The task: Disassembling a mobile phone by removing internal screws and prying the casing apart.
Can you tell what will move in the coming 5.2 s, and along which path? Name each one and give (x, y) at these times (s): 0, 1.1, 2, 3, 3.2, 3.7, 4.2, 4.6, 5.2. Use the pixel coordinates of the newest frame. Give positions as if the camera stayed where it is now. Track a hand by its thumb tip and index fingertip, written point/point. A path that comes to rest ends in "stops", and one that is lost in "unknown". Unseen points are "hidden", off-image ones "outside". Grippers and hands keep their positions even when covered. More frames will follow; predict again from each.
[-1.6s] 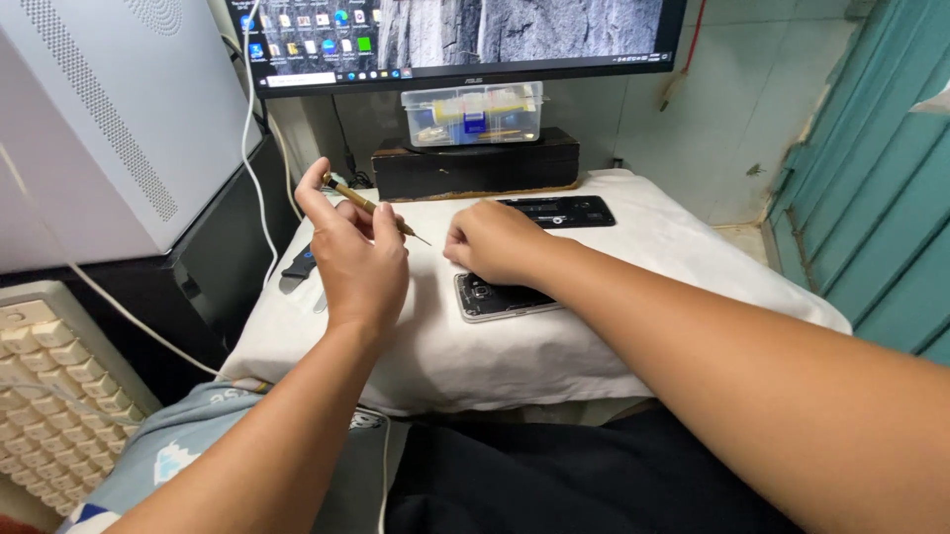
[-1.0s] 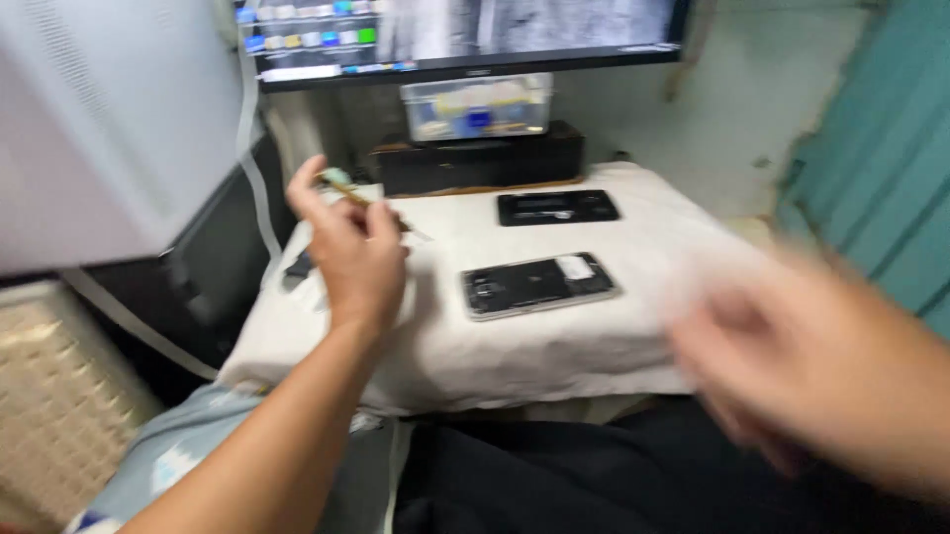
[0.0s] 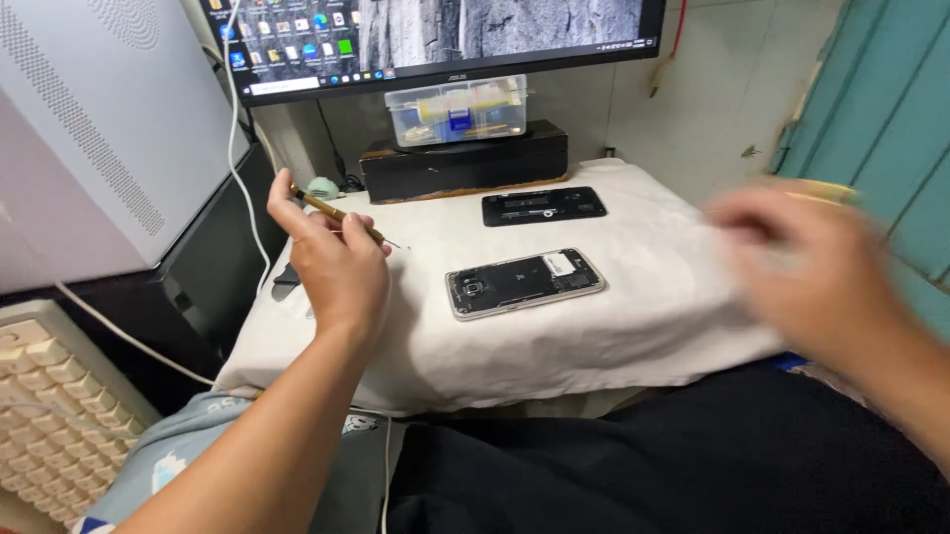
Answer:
gold precision screwdriver: (338, 215) (409, 226) (436, 232) (475, 210) (476, 211) (470, 213) (465, 215) stops
opened black phone with silver rim: (524, 282) (510, 265) (510, 263) (517, 263) stops
left hand: (346, 220)/(288, 175) (416, 225)/(388, 172) (453, 236)/(418, 185) (480, 231)/(485, 169) (484, 233)/(485, 165) (476, 234)/(472, 162) (473, 235)/(465, 164) (467, 241)/(457, 167) (480, 246)/(459, 167)
right hand: (722, 242)/(709, 212) (493, 297)/(501, 253) (492, 299)/(500, 253) (494, 292)/(493, 254) stops

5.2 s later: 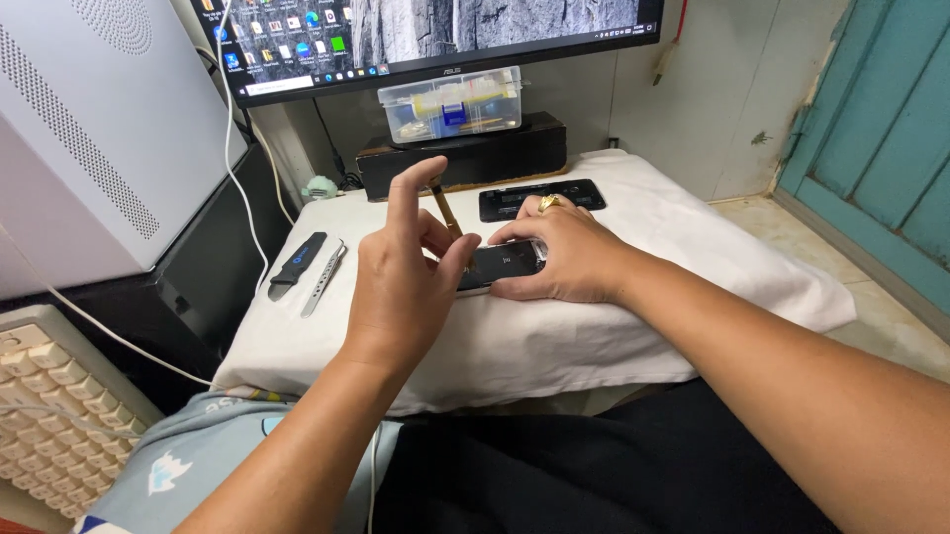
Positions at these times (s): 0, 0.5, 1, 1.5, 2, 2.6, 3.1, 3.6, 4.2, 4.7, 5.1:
gold precision screwdriver: (450, 220) (411, 203) (422, 206) (447, 196) (443, 202) (439, 202) (417, 199) (422, 206) (402, 196) (337, 201) (331, 192)
left hand: (467, 247)/(443, 167) (429, 213)/(381, 151) (436, 216)/(392, 156) (456, 212)/(443, 141) (448, 217)/(427, 140) (445, 221)/(418, 139) (432, 212)/(379, 144) (437, 218)/(389, 153) (422, 209)/(359, 150) (356, 206)/(337, 192) (351, 197)/(336, 184)

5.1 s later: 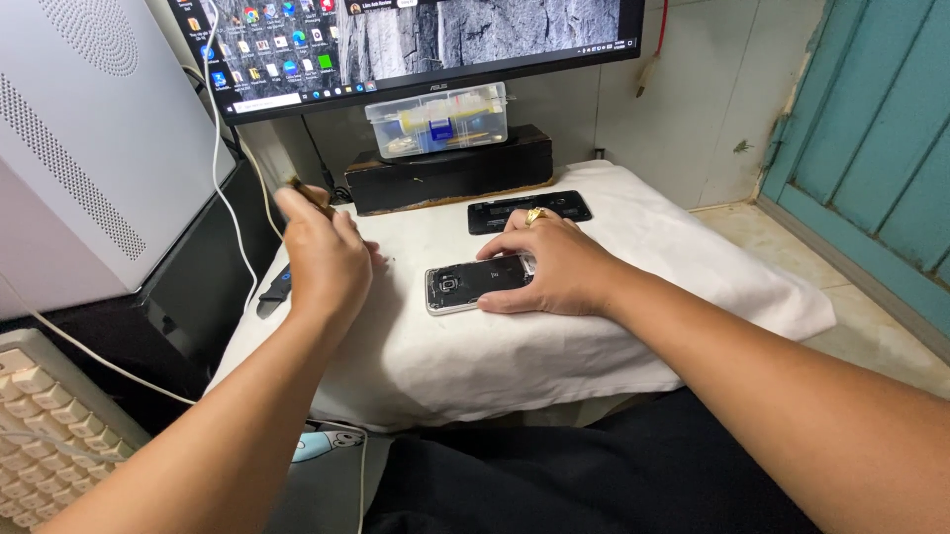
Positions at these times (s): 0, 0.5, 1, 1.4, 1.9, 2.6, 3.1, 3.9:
gold precision screwdriver: (321, 208) (324, 192) (329, 171) (334, 148) (413, 248) (413, 238) (386, 273) (390, 274)
left hand: (341, 212)/(326, 199) (272, 45)/(278, 82) (304, 48)/(325, 86) (348, 131)/(360, 136) (429, 255)/(385, 202) (430, 261)/(398, 198) (387, 272)/(343, 246) (388, 273)/(349, 247)
right hand: (480, 314)/(487, 265) (483, 311)/(488, 263) (485, 311)/(490, 262) (483, 307)/(481, 264) (481, 313)/(485, 263) (476, 311)/(475, 259) (481, 311)/(460, 266) (485, 310)/(464, 263)

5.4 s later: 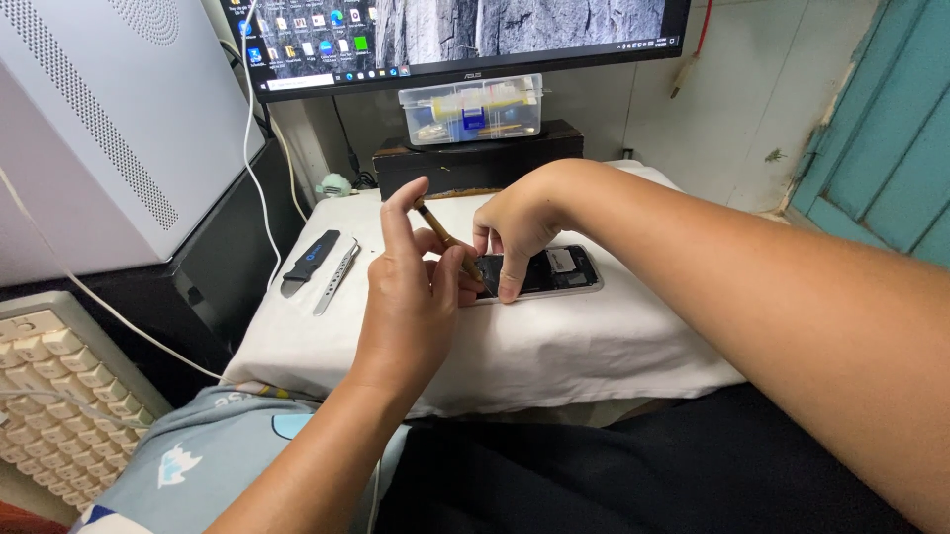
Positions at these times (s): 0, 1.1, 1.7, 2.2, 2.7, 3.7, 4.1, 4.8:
gold precision screwdriver: (448, 240) (482, 232) (483, 229) (468, 237) (476, 235) (473, 238) (472, 233) (480, 233)
left hand: (453, 252)/(422, 182) (483, 248)/(486, 180) (485, 248)/(490, 177) (471, 249)/(463, 185) (476, 246)/(481, 184) (476, 250)/(469, 177) (476, 258)/(464, 173) (482, 259)/(478, 173)
right hand: (508, 305)/(487, 252) (506, 306)/(485, 283) (505, 307)/(484, 284) (505, 304)/(495, 259) (504, 305)/(500, 268) (506, 304)/(495, 261) stops

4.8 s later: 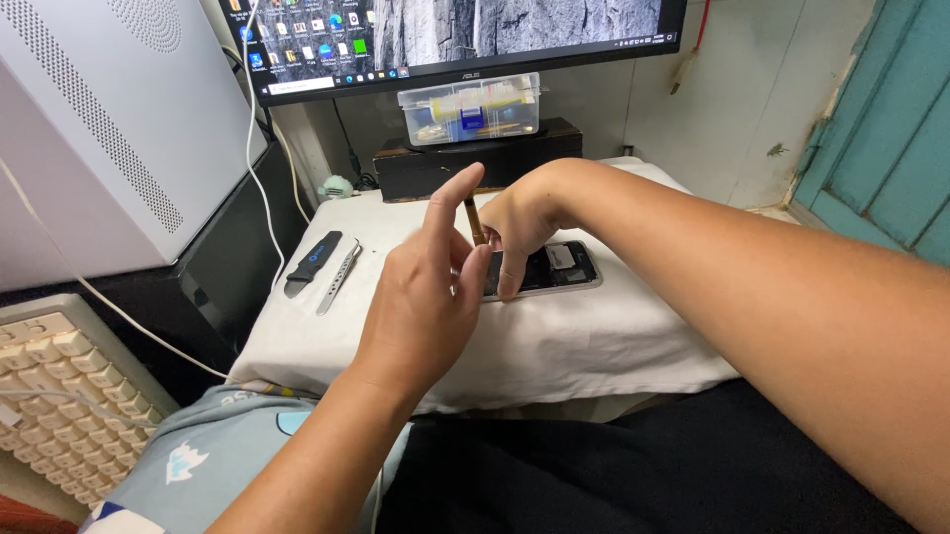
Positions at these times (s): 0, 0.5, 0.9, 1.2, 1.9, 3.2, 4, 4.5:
gold precision screwdriver: (477, 231) (467, 235) (468, 232) (440, 223) (352, 192) (395, 223) (431, 247) (429, 246)
left hand: (479, 257)/(474, 172) (471, 261)/(462, 175) (467, 252)/(456, 171) (450, 242)/(418, 169) (361, 197)/(347, 181) (401, 245)/(403, 223) (456, 267)/(464, 255) (454, 263)/(459, 257)
right hand: (504, 304)/(497, 258) (503, 303)/(489, 262) (503, 303)/(489, 260) (504, 301)/(482, 248) (509, 300)/(485, 253) (506, 303)/(491, 248) (501, 304)/(476, 250) (472, 299)/(476, 253)

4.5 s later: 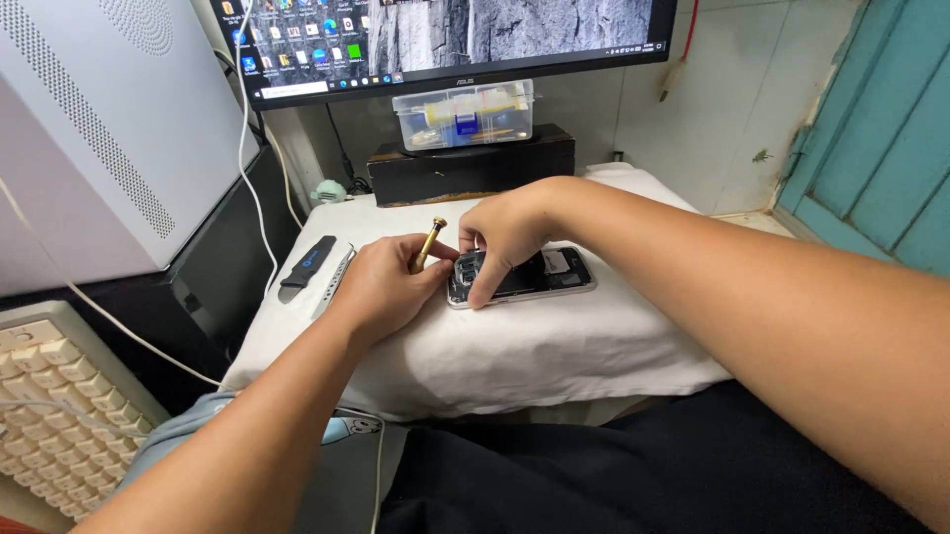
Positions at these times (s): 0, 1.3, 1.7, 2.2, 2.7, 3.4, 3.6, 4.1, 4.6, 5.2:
gold precision screwdriver: (426, 249) (424, 246) (390, 236) (395, 227) (407, 229) (454, 217) (445, 221) (436, 221) (403, 215) (353, 200)
opened black phone with silver rim: (520, 276) (521, 274) (500, 286) (480, 279) (480, 281) (479, 284) (478, 284) (479, 284) (481, 282) (496, 283)
left hand: (451, 266)/(456, 260) (448, 264)/(453, 260) (405, 230)/(422, 228) (406, 231)/(362, 180) (420, 234)/(377, 181) (457, 223)/(458, 160) (451, 232)/(442, 162) (448, 236)/(427, 165) (419, 225)/(371, 157) (369, 211)/(354, 196)
right hand: (471, 302)/(473, 256) (467, 263)/(464, 268) (469, 255)/(468, 259) (470, 246)/(470, 249) (468, 251)/(472, 257) (473, 254)/(475, 260) (472, 250)/(473, 262) stops

